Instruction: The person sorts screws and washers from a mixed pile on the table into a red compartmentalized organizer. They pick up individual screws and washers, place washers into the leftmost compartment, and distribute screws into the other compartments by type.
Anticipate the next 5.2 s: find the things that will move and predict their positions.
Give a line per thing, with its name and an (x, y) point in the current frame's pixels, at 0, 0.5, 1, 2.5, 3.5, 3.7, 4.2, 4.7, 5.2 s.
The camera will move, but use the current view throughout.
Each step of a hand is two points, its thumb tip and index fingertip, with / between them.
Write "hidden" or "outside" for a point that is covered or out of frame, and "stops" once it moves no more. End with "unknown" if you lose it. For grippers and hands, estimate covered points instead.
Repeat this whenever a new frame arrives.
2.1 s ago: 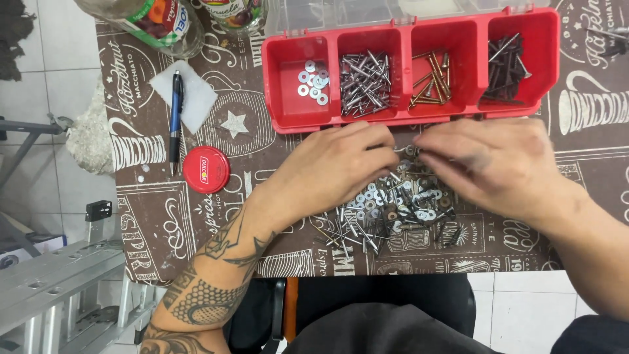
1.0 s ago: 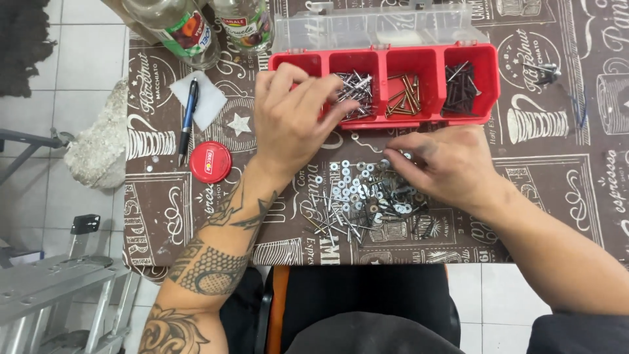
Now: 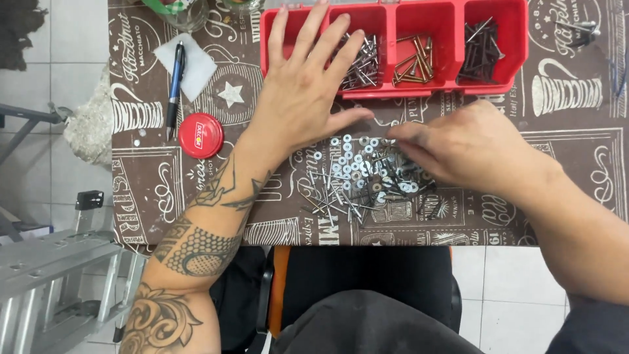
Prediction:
small black screw: hidden hidden hidden (413, 137) (485, 40) hidden hidden hidden hidden
left hand: (378, 119)/(359, 33) (391, 127)/(377, 104) (382, 121)/(383, 116) (380, 124)/(378, 121) (390, 143)/(391, 136) (384, 128)/(388, 124) (390, 134)/(393, 108) (389, 143)/(377, 139) (367, 191)/(369, 48)
right hand: (400, 148)/(391, 133) (391, 148)/(410, 146) (422, 80)/(434, 75) (420, 145)/(422, 135) (488, 45)/(492, 35) (456, 83)/(460, 69) (395, 183)/(386, 164) (392, 185)/(399, 178) (417, 167)/(442, 65)

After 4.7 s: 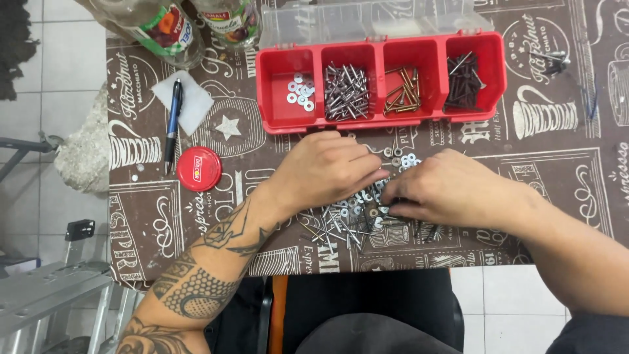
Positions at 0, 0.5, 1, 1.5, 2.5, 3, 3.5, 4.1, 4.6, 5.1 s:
small black screw: hidden hidden (401, 186) (391, 171) (394, 156) (452, 97) hidden hidden hidden hidden
left hand: (386, 174)/(373, 169) (367, 224)/(364, 93) (381, 207)/(378, 122) (383, 167)/(362, 168) (384, 161)/(387, 156) (378, 156)/(378, 154) (380, 159)/(374, 157) (376, 152)/(358, 156) (374, 159)/(359, 159) (372, 165)/(366, 165)
right hand: (390, 213)/(396, 205) (414, 199)/(432, 106) (402, 204)/(392, 184) (397, 194)/(400, 183) (401, 162)/(402, 147) (457, 90)/(462, 86) (443, 169)/(439, 157) (401, 159)/(406, 149) (397, 194)/(383, 186) (399, 192)/(400, 187)

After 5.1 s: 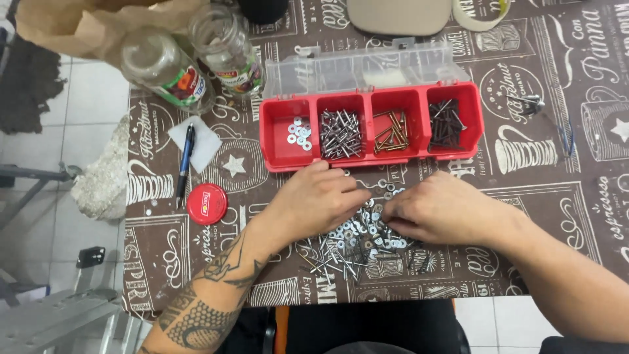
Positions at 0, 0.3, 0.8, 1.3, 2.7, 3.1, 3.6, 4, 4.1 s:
left hand: (363, 201)/(359, 200) (355, 210)/(352, 207) (349, 200)/(350, 204) (361, 193)/(349, 197) (356, 204)/(373, 204) (364, 214)/(359, 211) (356, 214)/(353, 211) (369, 204)/(370, 197) (371, 204)/(371, 199)
right hand: (390, 225)/(392, 220) (389, 227)/(398, 220) (387, 224)/(385, 210) (386, 252)/(347, 250) (444, 129)/(451, 123) (386, 209)/(382, 190) (378, 217)/(381, 203) (381, 210)/(379, 188) (382, 207)/(380, 187)

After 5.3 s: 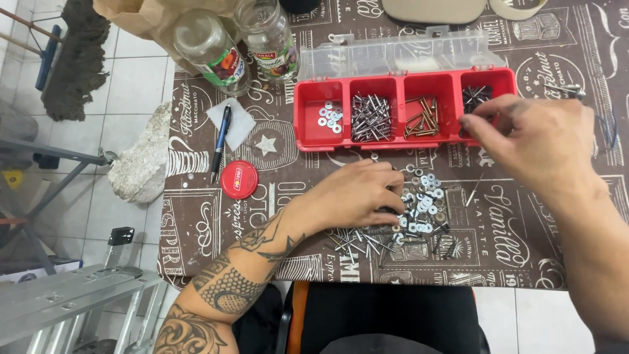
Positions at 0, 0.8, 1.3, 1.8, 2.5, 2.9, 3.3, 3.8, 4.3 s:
dark metal screw: hidden (407, 170) (416, 173) (479, 100) hidden hidden hidden hidden hidden
small black screw: hidden hidden hidden (399, 172) (402, 172) (488, 105) hidden hidden hidden
left hand: (396, 227)/(398, 213) (393, 165)/(401, 149) (401, 178)/(423, 156) (394, 168)/(400, 161) (397, 170)/(391, 166) (406, 192)/(399, 187) (401, 186)/(384, 186) (399, 178)/(385, 180) (399, 175)/(392, 176)
right hand: (464, 117)/(479, 112) (411, 178)/(404, 165) (415, 180)/(409, 170) (484, 103)/(490, 97) (409, 183)/(407, 172) (495, 103)/(502, 106) (411, 226)/(408, 216) (396, 228)/(384, 228) (398, 223)/(385, 221)

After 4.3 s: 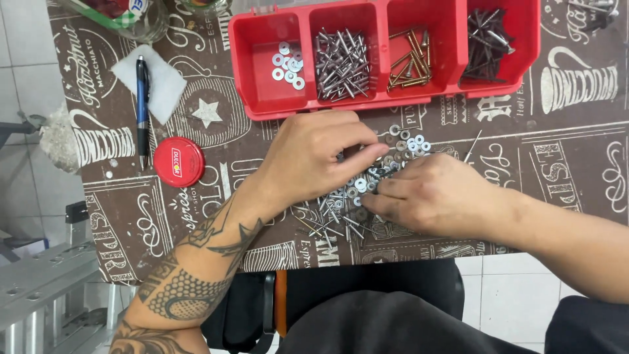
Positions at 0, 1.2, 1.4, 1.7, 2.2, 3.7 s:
thin dark screw: hidden (400, 150) (396, 151) (400, 143) (429, 81) hidden
left hand: (385, 148)/(376, 150) (385, 158)/(390, 153) (386, 157)/(388, 155) (388, 156)/(385, 154) (388, 152)/(386, 137) (373, 186)/(358, 182)
right hand: (383, 200)/(368, 199) (402, 162)/(395, 143) (406, 154)/(398, 144) (408, 140)/(401, 131) (447, 89)/(442, 73) (447, 240)/(427, 222)

